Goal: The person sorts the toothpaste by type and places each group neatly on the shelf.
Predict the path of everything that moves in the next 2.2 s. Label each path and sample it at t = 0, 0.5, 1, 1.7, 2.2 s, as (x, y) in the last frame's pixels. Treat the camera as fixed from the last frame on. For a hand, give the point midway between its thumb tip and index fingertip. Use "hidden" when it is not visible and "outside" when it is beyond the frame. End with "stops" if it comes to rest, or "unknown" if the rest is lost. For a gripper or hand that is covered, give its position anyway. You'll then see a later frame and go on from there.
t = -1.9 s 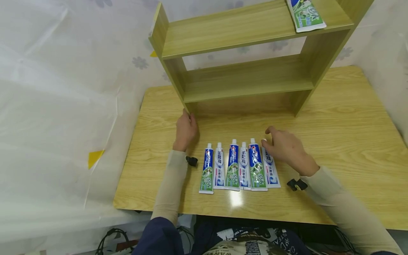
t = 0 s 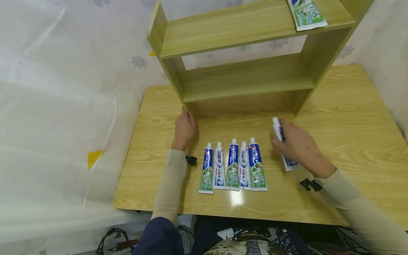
white and blue toothpaste tube: (284, 145) (291, 128) (295, 111) (292, 89) (291, 79)
right hand: (279, 129) (285, 113) (291, 96) (290, 76) (291, 69)

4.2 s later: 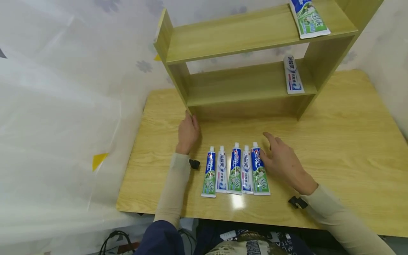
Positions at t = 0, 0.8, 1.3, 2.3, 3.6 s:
green and blue toothpaste tube: (259, 170) (259, 169) (260, 169) (264, 159) (271, 93)
right hand: (264, 141) (259, 160) (259, 160) (264, 150) (272, 81)

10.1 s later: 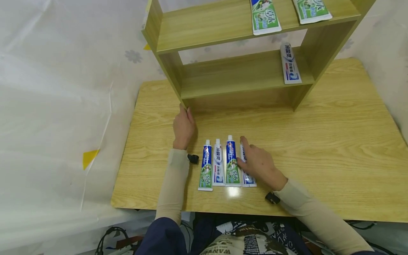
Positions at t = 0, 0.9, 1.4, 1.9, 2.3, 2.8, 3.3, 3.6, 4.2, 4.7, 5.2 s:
white and blue toothpaste tube: (247, 164) (248, 164) (249, 161) (251, 148) (254, 130) (257, 111) (261, 91) (260, 77) (259, 69) stops
right hand: (241, 148) (241, 148) (242, 144) (245, 131) (248, 112) (252, 92) (256, 72) (256, 58) (257, 52) (258, 53) (261, 51)

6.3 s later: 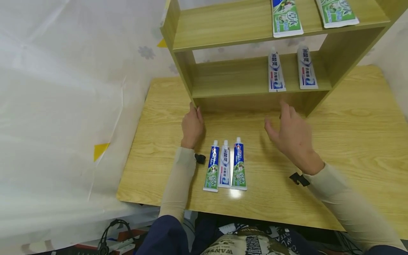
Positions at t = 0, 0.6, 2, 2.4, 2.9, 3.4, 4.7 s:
green and blue toothpaste tube: (238, 165) (238, 165) (242, 165) (243, 159) (240, 142) (236, 123) (232, 29)
right hand: (275, 111) (249, 141) (239, 153) (240, 147) (238, 130) (233, 110) outside

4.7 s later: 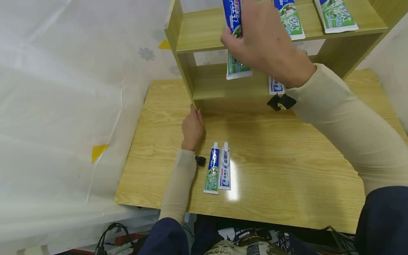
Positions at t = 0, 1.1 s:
green and blue toothpaste tube: (236, 32) (234, 16)
right hand: (230, 1) outside

